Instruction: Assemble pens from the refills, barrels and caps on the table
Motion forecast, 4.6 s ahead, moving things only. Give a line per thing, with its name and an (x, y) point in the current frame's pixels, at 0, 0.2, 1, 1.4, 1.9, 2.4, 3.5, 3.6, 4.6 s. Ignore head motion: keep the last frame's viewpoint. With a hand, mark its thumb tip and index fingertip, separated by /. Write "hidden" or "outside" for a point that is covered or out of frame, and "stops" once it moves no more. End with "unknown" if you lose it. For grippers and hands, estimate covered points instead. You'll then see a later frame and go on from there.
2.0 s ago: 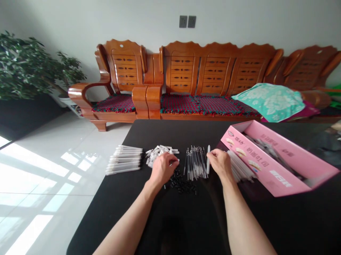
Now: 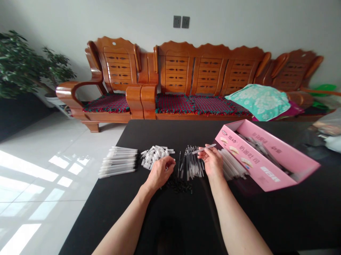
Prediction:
translucent pen barrel: (204, 149) (204, 149) (203, 149) (197, 150) (199, 151) (198, 151) (191, 153) stops
left hand: (173, 165)/(175, 165) (173, 165)/(176, 166) (177, 163)/(176, 164) (183, 168)/(180, 165) (173, 158)/(172, 158) (175, 166)/(175, 166) (179, 159)/(177, 161) (178, 159)/(177, 161) (178, 157)/(179, 164)
right hand: (205, 148)/(207, 146) (205, 148)/(207, 146) (204, 148)/(204, 146) (198, 150)/(197, 149) (200, 150)/(199, 149) (199, 150)/(198, 148) (193, 153)/(193, 152) stops

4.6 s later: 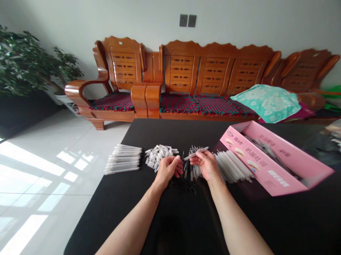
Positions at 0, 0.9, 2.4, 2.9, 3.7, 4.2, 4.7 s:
translucent pen cap: hidden hidden hidden (158, 156) (175, 158) (179, 161) (184, 161)
left hand: (182, 157)/(183, 164) (184, 159)/(183, 163) (157, 150)/(157, 149) (161, 156)/(160, 154) (177, 157)/(175, 159) (183, 160)/(181, 163) (184, 163)/(184, 165)
right hand: (197, 153)/(198, 153) (196, 153)/(197, 153) (198, 153)/(197, 144) (198, 155)/(195, 150) (195, 154)/(194, 153) stops

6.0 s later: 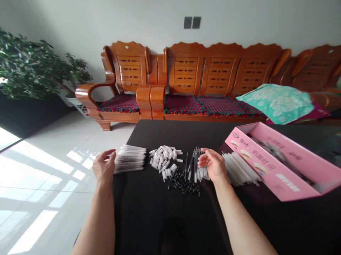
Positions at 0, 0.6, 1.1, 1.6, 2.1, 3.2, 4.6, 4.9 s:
translucent pen barrel: hidden (218, 173) (215, 166) (210, 157) (206, 154) (209, 151) (210, 156) (213, 149)
left hand: (114, 152)/(115, 151) (173, 156)/(176, 155) (185, 163)/(185, 164) (186, 165)/(185, 167) (184, 157)/(183, 156) (190, 161)/(188, 163) (177, 159)/(179, 159) (180, 167)/(182, 166)
right hand: (208, 150)/(203, 150) (215, 161)/(215, 164) (214, 159)/(214, 161) (211, 151)/(212, 154) (210, 151)/(209, 151) (212, 150)/(212, 150) (209, 152)/(207, 149) (209, 152)/(208, 149)

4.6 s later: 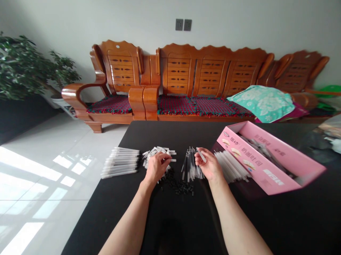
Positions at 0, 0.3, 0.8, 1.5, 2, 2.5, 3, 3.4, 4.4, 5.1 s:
translucent pen barrel: (202, 156) (205, 149) (199, 151) (195, 154) (197, 154) (192, 156) (195, 160) (195, 155) (195, 153) (205, 151)
left hand: (170, 160)/(172, 159) (173, 167)/(175, 166) (175, 159)/(175, 160) (171, 161)/(173, 162) (176, 169)/(177, 168) (177, 170)/(179, 171) (178, 160)/(178, 160) (177, 158)/(176, 159) (173, 152)/(174, 155) (182, 147)/(181, 145)
right hand: (202, 152)/(199, 149) (201, 152)/(200, 148) (198, 152)/(196, 151) (194, 155)/(193, 154) (196, 154)/(193, 151) (194, 155)/(196, 140) (193, 158)/(192, 153) (193, 156)/(191, 154) (193, 154)/(190, 152) (206, 150)/(206, 151)

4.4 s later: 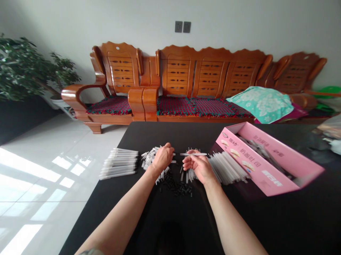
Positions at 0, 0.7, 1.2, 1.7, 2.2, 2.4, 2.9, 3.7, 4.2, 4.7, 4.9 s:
translucent pen barrel: (194, 154) (204, 152) (194, 155) (192, 156) stops
left hand: (172, 153)/(173, 156) (180, 148)/(180, 146) (176, 159)/(176, 155) (178, 160)/(176, 159) (179, 160)/(176, 159) (178, 158)/(177, 158) (179, 159)/(177, 165) (180, 162)/(177, 159) (179, 161)/(178, 159) (178, 160)/(179, 165) (181, 162)/(178, 163)
right hand: (191, 155)/(189, 153) (205, 151)/(204, 152) (194, 154)/(191, 154) (191, 155)/(188, 155) stops

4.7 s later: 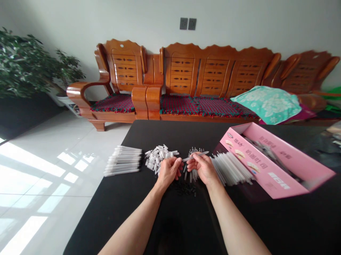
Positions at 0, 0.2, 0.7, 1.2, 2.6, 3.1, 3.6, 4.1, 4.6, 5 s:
translucent pen barrel: (196, 156) (195, 156) (195, 155) (202, 153) (197, 156) (194, 156) (195, 157) (185, 155) (125, 151) (127, 151)
translucent pen cap: hidden hidden hidden hidden (176, 157) (179, 160) (183, 160) hidden hidden hidden
left hand: (183, 159)/(183, 164) (185, 161)/(182, 162) (184, 162)/(182, 165) (169, 154)/(170, 153) (178, 157)/(176, 155) (181, 159)/(180, 159) (185, 161)/(184, 162) (177, 156)/(179, 155) (108, 152)/(112, 151) (111, 153)/(117, 151)
right hand: (194, 155)/(191, 156) (194, 154)/(191, 156) (194, 154)/(192, 156) (201, 150)/(197, 152) (198, 154)/(197, 154) (196, 155)/(196, 155) (196, 154)/(195, 156) (199, 152)/(195, 151) (200, 151)/(196, 151) (203, 150)/(199, 150)

